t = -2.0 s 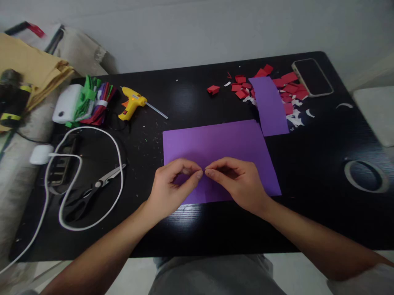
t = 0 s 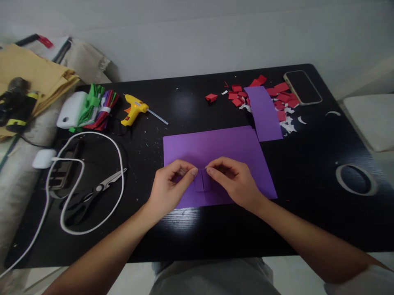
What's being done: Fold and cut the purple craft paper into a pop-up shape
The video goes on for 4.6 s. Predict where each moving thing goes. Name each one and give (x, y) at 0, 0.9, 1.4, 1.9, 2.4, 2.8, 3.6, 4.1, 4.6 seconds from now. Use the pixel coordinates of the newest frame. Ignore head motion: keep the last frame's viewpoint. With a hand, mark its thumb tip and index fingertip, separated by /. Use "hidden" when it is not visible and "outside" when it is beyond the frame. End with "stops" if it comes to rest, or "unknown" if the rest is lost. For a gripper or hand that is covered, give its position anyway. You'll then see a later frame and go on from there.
small folded purple paper: (203, 179) (204, 176) (203, 176) (203, 176) (202, 175) (202, 174) (203, 177) (203, 167) (199, 169)

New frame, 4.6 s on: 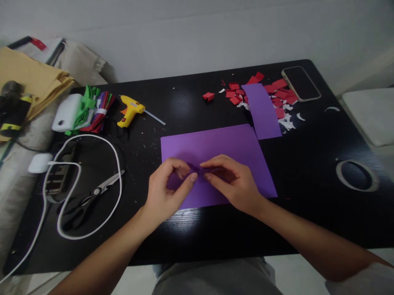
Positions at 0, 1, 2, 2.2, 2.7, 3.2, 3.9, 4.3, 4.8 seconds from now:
small folded purple paper: (197, 170) (197, 171) (201, 178) (202, 179) (202, 180) (200, 176) stops
left hand: (195, 174)/(190, 173) (194, 170)/(192, 164) (191, 174)/(196, 173) (191, 175)/(198, 176) (191, 176)/(198, 175) (198, 178)/(195, 175) (198, 174)/(197, 172) (197, 175)/(198, 173) (198, 176)/(199, 175)

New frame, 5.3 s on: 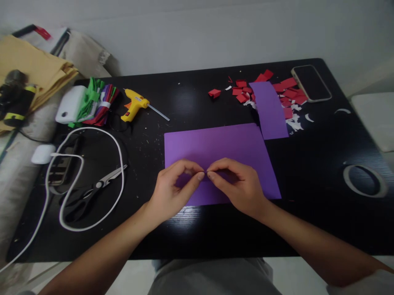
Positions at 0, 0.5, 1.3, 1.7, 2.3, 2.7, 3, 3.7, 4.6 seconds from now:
small folded purple paper: (205, 174) (205, 174) (205, 172) (205, 171) (206, 165) (206, 164) (208, 171) (205, 176) (204, 169)
left hand: (202, 174)/(203, 173) (200, 175)/(201, 173) (201, 177)/(202, 167) (200, 175)/(203, 172) (197, 176)/(206, 173) (196, 172)/(195, 165) (196, 171)/(203, 172) (192, 174)/(201, 169) (200, 172)/(197, 173)
right hand: (208, 173)/(207, 174) (207, 173)/(208, 172) (209, 173)/(209, 172) (210, 172)/(209, 171) (213, 167)/(211, 167) (208, 172)/(212, 162) (210, 170)/(208, 169) (209, 179)/(206, 170) (206, 172)/(207, 162)

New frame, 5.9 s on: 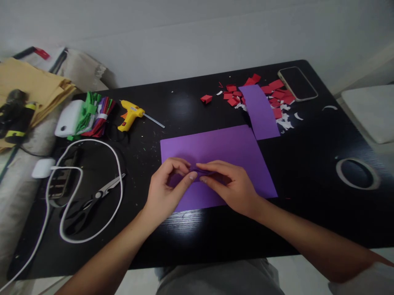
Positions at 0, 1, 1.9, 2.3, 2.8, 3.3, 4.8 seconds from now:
right hand: (201, 177)/(194, 166) (203, 174)/(202, 168) (206, 169)/(201, 164) (206, 172)/(200, 163) (205, 172)/(200, 165) (201, 178)/(200, 166) (203, 173)/(207, 169)

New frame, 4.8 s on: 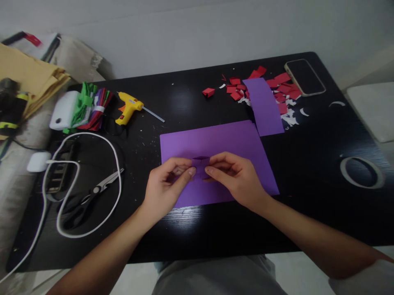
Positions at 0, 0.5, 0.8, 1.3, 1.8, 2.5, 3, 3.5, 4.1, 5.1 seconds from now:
left hand: (195, 170)/(193, 166) (190, 171)/(195, 171) (189, 171)/(197, 173) (196, 172)/(196, 167) (197, 174)/(197, 171) stops
right hand: (204, 169)/(208, 165) (207, 170)/(207, 168) (210, 170)/(206, 169) (211, 170)/(205, 171) (203, 174)/(201, 168) (202, 173)/(201, 169) (202, 175)/(202, 172) (203, 173)/(202, 169) (204, 172)/(202, 171) (202, 174)/(203, 173)

